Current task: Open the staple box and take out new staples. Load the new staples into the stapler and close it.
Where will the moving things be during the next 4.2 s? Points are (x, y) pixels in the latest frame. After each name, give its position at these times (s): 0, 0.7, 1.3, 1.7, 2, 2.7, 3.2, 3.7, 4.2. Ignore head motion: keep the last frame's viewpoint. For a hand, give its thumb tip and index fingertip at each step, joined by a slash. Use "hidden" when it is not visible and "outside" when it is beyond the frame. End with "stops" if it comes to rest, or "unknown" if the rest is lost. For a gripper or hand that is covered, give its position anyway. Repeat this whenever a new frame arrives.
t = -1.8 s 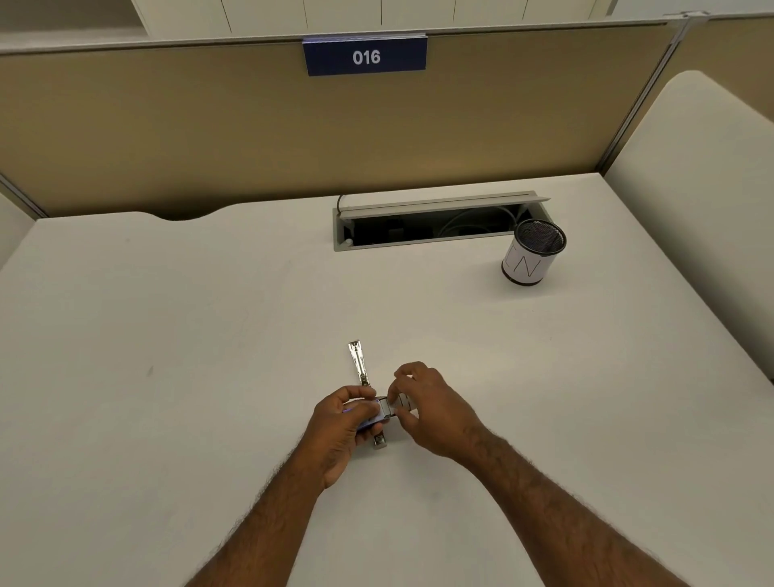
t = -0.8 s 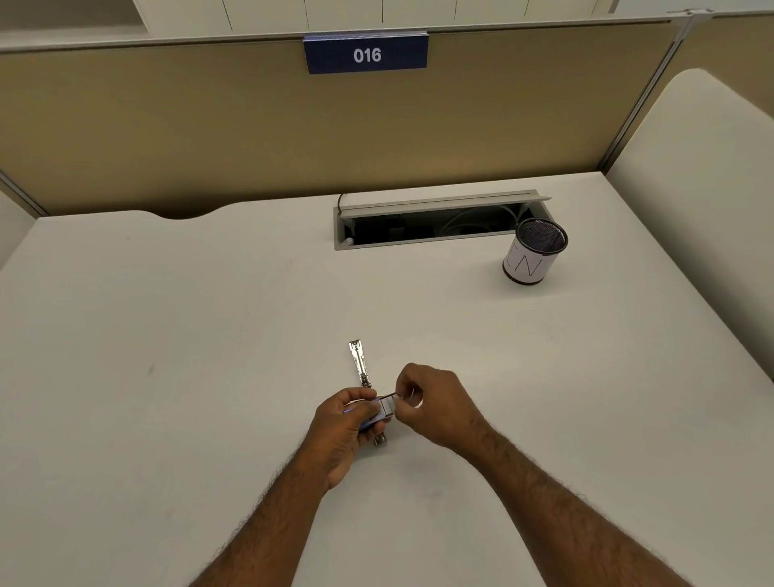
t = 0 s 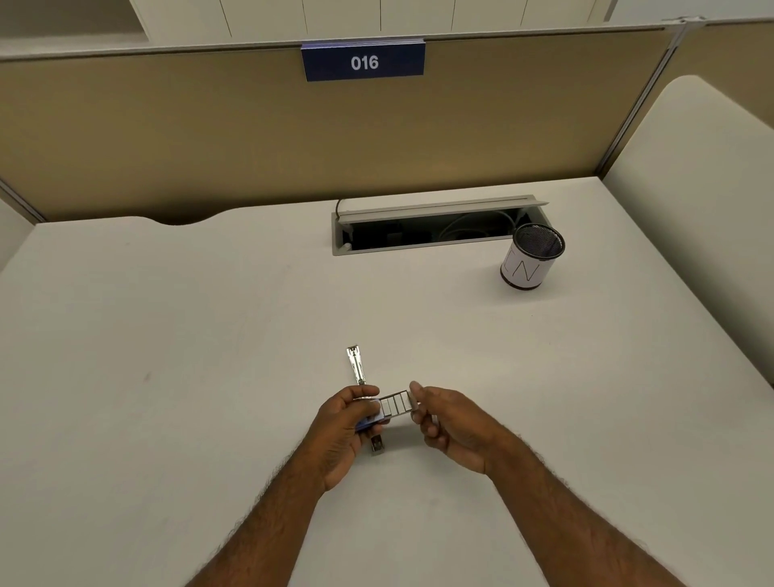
small blue staple box: (380, 410) (378, 409) (382, 410) (387, 392) (394, 363) (419, 291) stops
silver metal stapler: (363, 386) (363, 386) (363, 386) (363, 386) (363, 386) (363, 386) (359, 368) (349, 385) (342, 405)
strip of staples: hidden hidden hidden hidden hidden hidden hidden (405, 362) (380, 368)
left hand: (376, 407)/(380, 393) (371, 388)/(378, 386) (376, 379)/(389, 390) (380, 361)/(393, 369) (380, 337)/(392, 342) (333, 367)/(333, 368) (362, 348)/(341, 368) (358, 366)/(345, 370) (348, 377)/(348, 380)
right hand: (409, 385)/(415, 405) (405, 397)/(404, 407) (392, 402)/(394, 412) (399, 384)/(399, 382) (398, 371)/(400, 350) (413, 299)/(435, 300) (403, 377)/(397, 361) (408, 367)/(407, 365) (379, 377)/(382, 371)

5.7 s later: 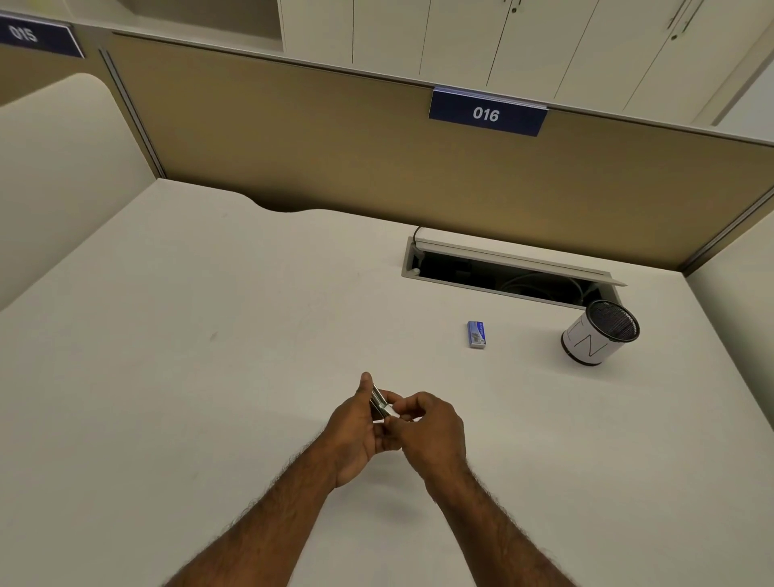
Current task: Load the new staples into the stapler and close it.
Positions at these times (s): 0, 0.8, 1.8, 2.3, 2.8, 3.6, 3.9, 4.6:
silver metal stapler: (385, 410) (399, 453) (396, 474) (397, 482) (395, 476) (400, 472) (408, 478) (396, 454)
strip of staples: (392, 411) (398, 409) (395, 432) (395, 437) (392, 435) (394, 435) hidden hidden
left hand: (367, 378)/(403, 409) (374, 380)/(400, 416) (393, 394)/(418, 434) (395, 400)/(413, 440) (395, 396)/(411, 438) (388, 390)/(409, 433) (398, 394)/(423, 438) (380, 386)/(397, 421)
right hand: (390, 418)/(394, 412) (391, 418)/(395, 403) (391, 449)/(395, 429) (392, 456)/(394, 439) (396, 448)/(398, 434) (406, 461)/(402, 443) (402, 437)/(410, 428) (379, 512)/(406, 417)

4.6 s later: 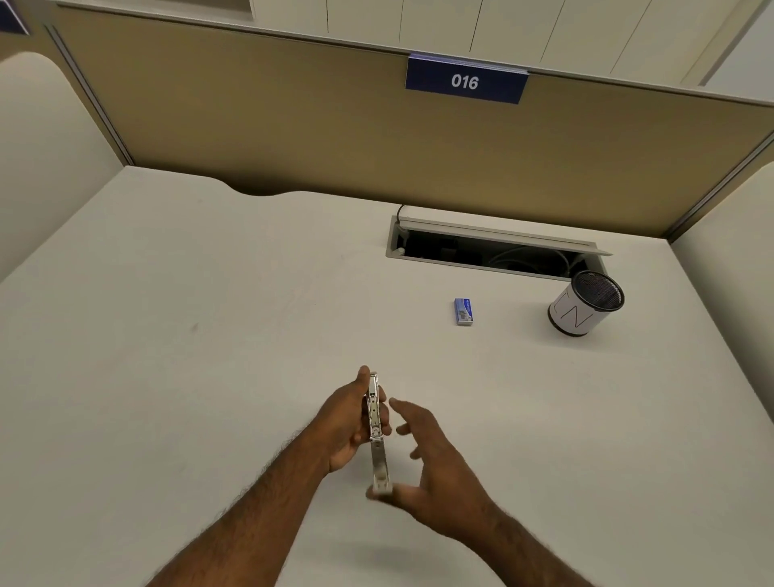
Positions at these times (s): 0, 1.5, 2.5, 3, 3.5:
silver metal stapler: (377, 436) (438, 396) (420, 368) stops
left hand: (366, 368)/(385, 402) (408, 373)/(407, 381) (409, 380)/(410, 369) (410, 372)/(422, 373) (414, 374)/(427, 362)
right hand: (367, 493)/(392, 398) (453, 353)/(410, 364) (410, 358)/(412, 371) (419, 373)/(416, 363) (415, 361)/(417, 366)

